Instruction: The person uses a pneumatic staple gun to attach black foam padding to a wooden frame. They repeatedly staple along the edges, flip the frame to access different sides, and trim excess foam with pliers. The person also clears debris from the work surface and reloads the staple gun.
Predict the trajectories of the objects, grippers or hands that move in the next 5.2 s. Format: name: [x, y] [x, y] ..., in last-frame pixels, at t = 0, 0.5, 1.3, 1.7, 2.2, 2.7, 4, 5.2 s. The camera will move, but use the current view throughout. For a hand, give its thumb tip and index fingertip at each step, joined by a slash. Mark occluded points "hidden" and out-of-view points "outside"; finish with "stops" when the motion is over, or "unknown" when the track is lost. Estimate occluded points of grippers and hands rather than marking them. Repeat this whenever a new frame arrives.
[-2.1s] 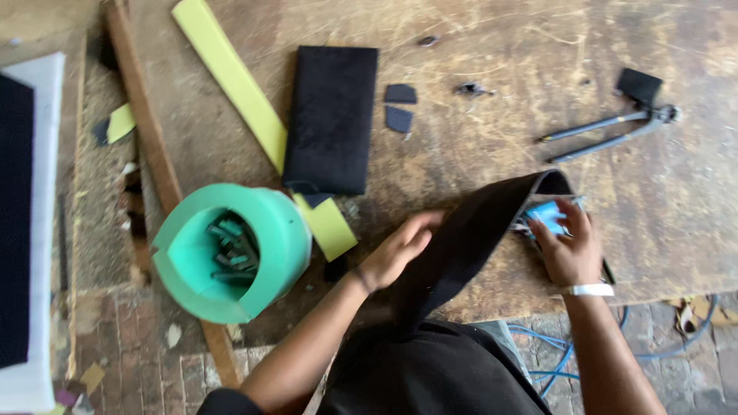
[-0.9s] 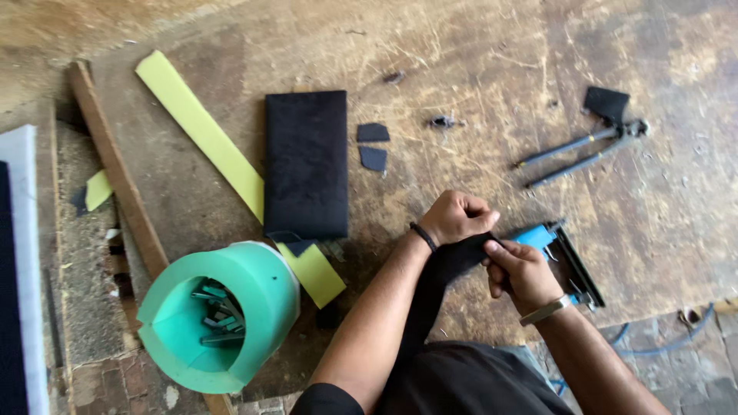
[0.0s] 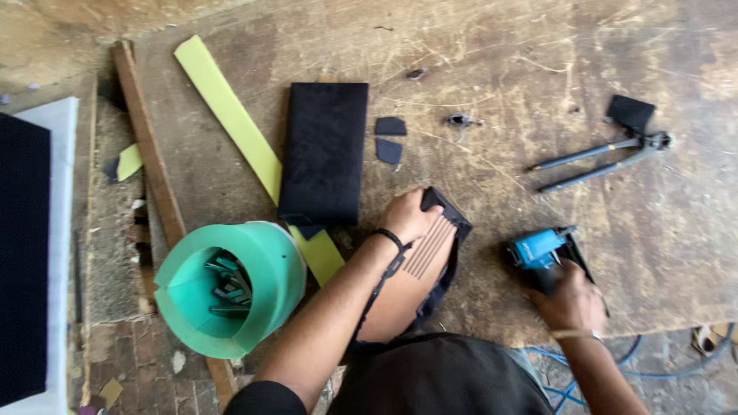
black fabric-covered board panel: [413, 274] [414, 273] [420, 253] [434, 248] [410, 240] [418, 246] [416, 252] [435, 244]
blue pneumatic staple gun: [553, 263] [513, 245] [528, 246] [529, 251] [529, 251] [527, 244] [484, 240] [511, 263]
left hand: [440, 207]/[429, 196] [438, 206]/[421, 193] [457, 180]/[442, 168] [429, 210]/[437, 181] [427, 210]/[422, 164] [431, 214]/[428, 161] [430, 236]/[432, 162] [413, 282]/[409, 235]
right hand: [530, 290]/[566, 264] [489, 256]/[496, 241] [500, 261]/[519, 230] [468, 200]/[450, 209] [446, 184]/[428, 190] [508, 263]/[536, 219] [474, 253]/[475, 236] [447, 254]/[431, 251]

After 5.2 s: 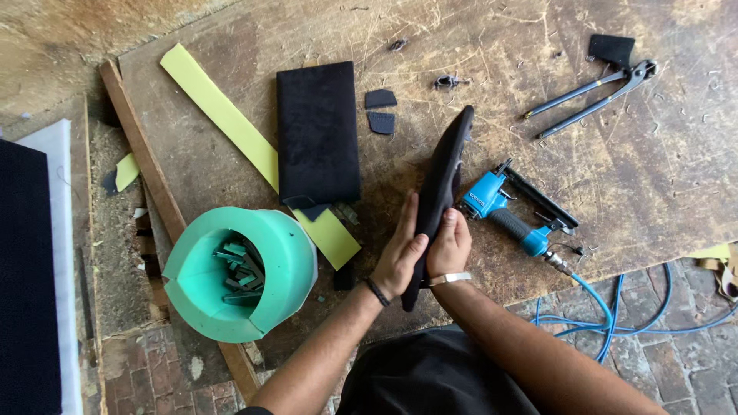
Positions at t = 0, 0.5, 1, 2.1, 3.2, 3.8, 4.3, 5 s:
black fabric-covered board panel: [438, 202] [412, 200] [414, 243] [423, 242] [433, 227] [420, 239] stops
blue pneumatic staple gun: [517, 214] [517, 214] [510, 204] [439, 266] [439, 281] [436, 284] [433, 298] [540, 210]
left hand: [421, 235]/[411, 193] [397, 224]/[383, 175] [396, 259]/[384, 213] [402, 274]/[383, 221] [403, 286]/[386, 241] [363, 279]/[378, 249] [343, 259]/[381, 249] [385, 267]/[376, 239]
right hand: [451, 214]/[435, 214] [426, 207]/[425, 208] [506, 231]/[526, 199] [448, 290]/[463, 284] [444, 308]/[461, 298] [448, 312]/[462, 298] [450, 318]/[449, 297] [546, 242]/[555, 204]

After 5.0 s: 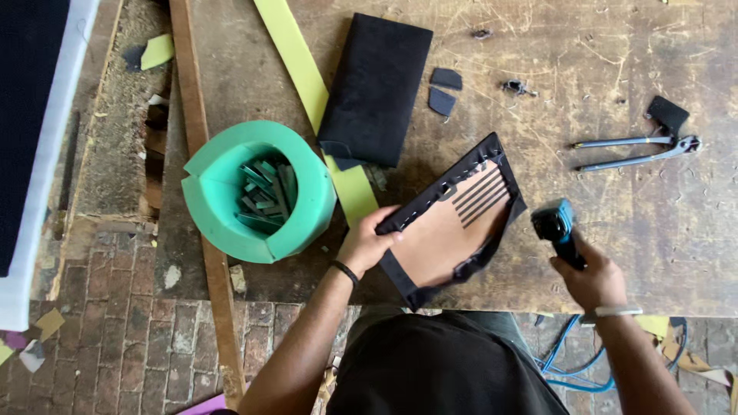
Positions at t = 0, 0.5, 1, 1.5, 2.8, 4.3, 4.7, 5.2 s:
black fabric-covered board panel: [450, 225] [504, 200] [481, 193] [490, 187] [474, 205] [474, 217] [476, 216] [481, 206]
blue pneumatic staple gun: [559, 233] [619, 237] [619, 237] [619, 237] [575, 229] [554, 187] [537, 200] [554, 210]
left hand: [404, 239]/[403, 210] [448, 223]/[459, 197] [496, 123]/[467, 78] [496, 196]/[479, 168] [479, 187]/[477, 144] [476, 198]/[484, 146] [482, 202]/[484, 145] [472, 218]/[467, 166]
right hand: [554, 264]/[574, 232] [550, 228]/[563, 182] [551, 180]/[544, 184] [504, 208]/[495, 210] [538, 226]/[556, 210] [543, 210]/[546, 195] [531, 224]/[538, 216] [540, 229]/[558, 210]

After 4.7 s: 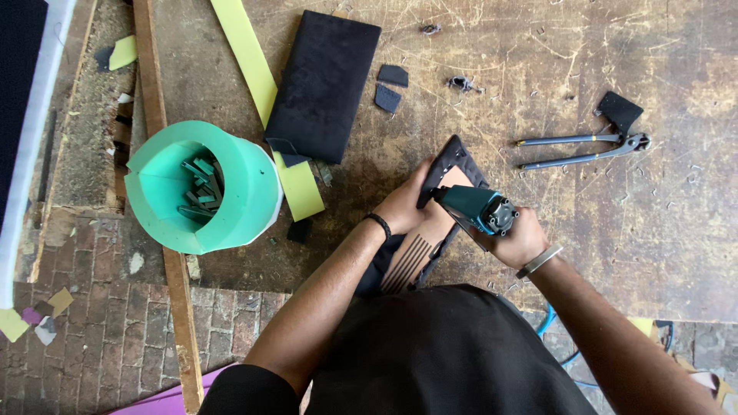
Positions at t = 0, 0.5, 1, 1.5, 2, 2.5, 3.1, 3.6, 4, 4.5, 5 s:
black fabric-covered board panel: [423, 225] [422, 216] [472, 183] [464, 180] [431, 201] [440, 211] stops
blue pneumatic staple gun: [477, 212] [500, 222] [529, 237] [529, 237] [517, 233] [478, 238] [452, 238] [448, 254] [447, 266] [434, 275] [435, 278]
left hand: [431, 210]/[432, 153] [413, 228]/[412, 175] [449, 210]/[443, 175] [451, 213]/[442, 166] [399, 219]/[402, 168] [401, 236]/[403, 189] [407, 237]/[405, 191] [407, 241]/[402, 195] [390, 260]/[394, 218] [388, 268]/[386, 221] [388, 277]/[385, 227]
right hand: [474, 236]/[484, 227] [487, 240]/[511, 220] [488, 197]/[470, 204] [469, 192]/[459, 199] [485, 250]/[519, 227] [475, 262]/[488, 248] [458, 269]/[471, 259] [451, 281]/[461, 277] [449, 297]/[463, 289] [434, 306]/[445, 292] [436, 312]/[448, 292]

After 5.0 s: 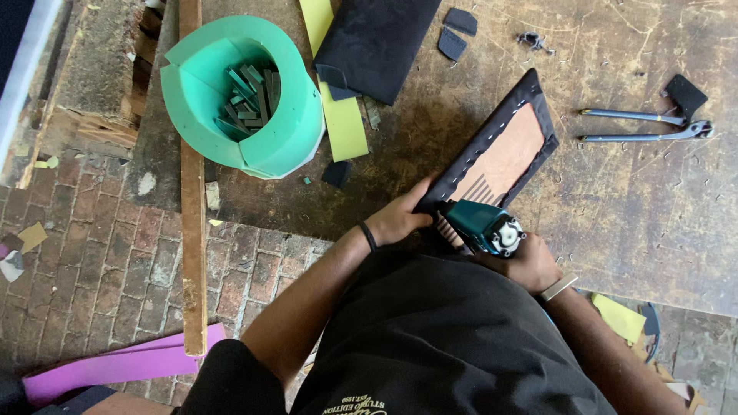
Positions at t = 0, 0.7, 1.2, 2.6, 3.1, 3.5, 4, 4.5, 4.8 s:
black fabric-covered board panel: [489, 164] [493, 162] [495, 159] [462, 170] [483, 170] [490, 150] [549, 120] [530, 103] [448, 86]
black padded panel: [377, 41] [377, 41] [377, 41] [377, 41] [389, 22] [399, 18] [486, 77] [463, 119] [313, 118]
blue pneumatic staple gun: [484, 228] [477, 230] [485, 222] [632, 202] [625, 199] stops
left hand: [437, 222]/[436, 173] [433, 195]/[433, 166] [420, 175]/[438, 169] [401, 178]/[404, 163] [380, 64]/[348, 31] [392, 56]/[356, 51] [430, 97]/[430, 85] [416, 166]/[414, 146] [291, 197]/[300, 158]
right hand: [481, 262]/[491, 246] [492, 258]/[495, 253] [482, 254]/[488, 241] [581, 209]/[607, 199] [512, 203]/[510, 216] [518, 180]/[512, 196] [519, 141]/[530, 133] [527, 155]/[508, 137] [428, 189]/[434, 148]

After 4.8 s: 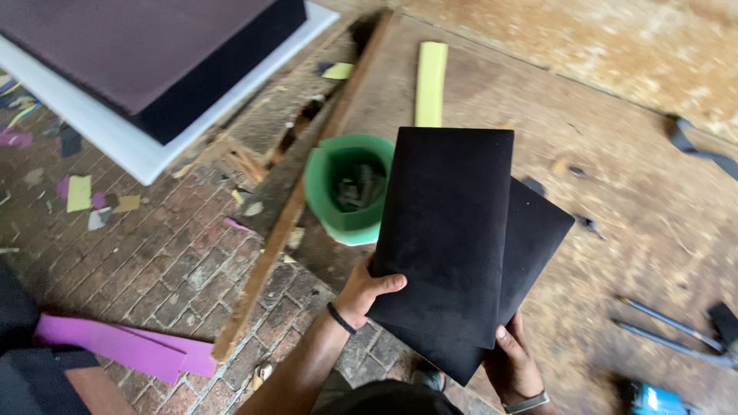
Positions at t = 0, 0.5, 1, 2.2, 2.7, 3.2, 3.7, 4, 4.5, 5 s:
black fabric-covered board panel: [525, 248] [300, 112] [176, 14] [176, 14] [176, 14] [176, 14] [176, 14] [176, 14] hidden hidden
black padded panel: [444, 236] [171, 120] outside hidden hidden hidden hidden hidden hidden hidden
yellow foam strip: [429, 104] [429, 104] [429, 104] [429, 104] [443, 149] [485, 120] [472, 123] [471, 128] [451, 171] [451, 166]
long metal saw blade: [449, 172] [449, 172] hidden [448, 174] [492, 201] [556, 258] [442, 267] [450, 274] [463, 287] [657, 264]
small dark fabric scrap: [439, 209] [439, 209] [439, 209] [439, 209] [474, 222] [537, 235] [537, 235] hidden hidden hidden
small dark fabric scrap: [453, 231] [453, 231] [453, 231] hidden [461, 254] [490, 291] [490, 291] hidden hidden hidden
left hand: [399, 281]/[402, 252] [157, 154]/[188, 149] [261, 157]/[266, 154] [385, 188]/[391, 171] [426, 263]/[437, 244] [441, 188]/[444, 179] [428, 192]/[430, 184] [434, 204]/[437, 196] [415, 275]/[411, 273] [477, 298]/[472, 295]
right hand: [498, 324]/[502, 291] [284, 259]/[304, 243] [375, 320]/[377, 314] [443, 222]/[450, 211] [475, 247]/[480, 242] [530, 273]/[526, 272] [436, 299]/[437, 296] [522, 284]/[522, 287] [485, 322]/[487, 316] [627, 306]/[630, 313]

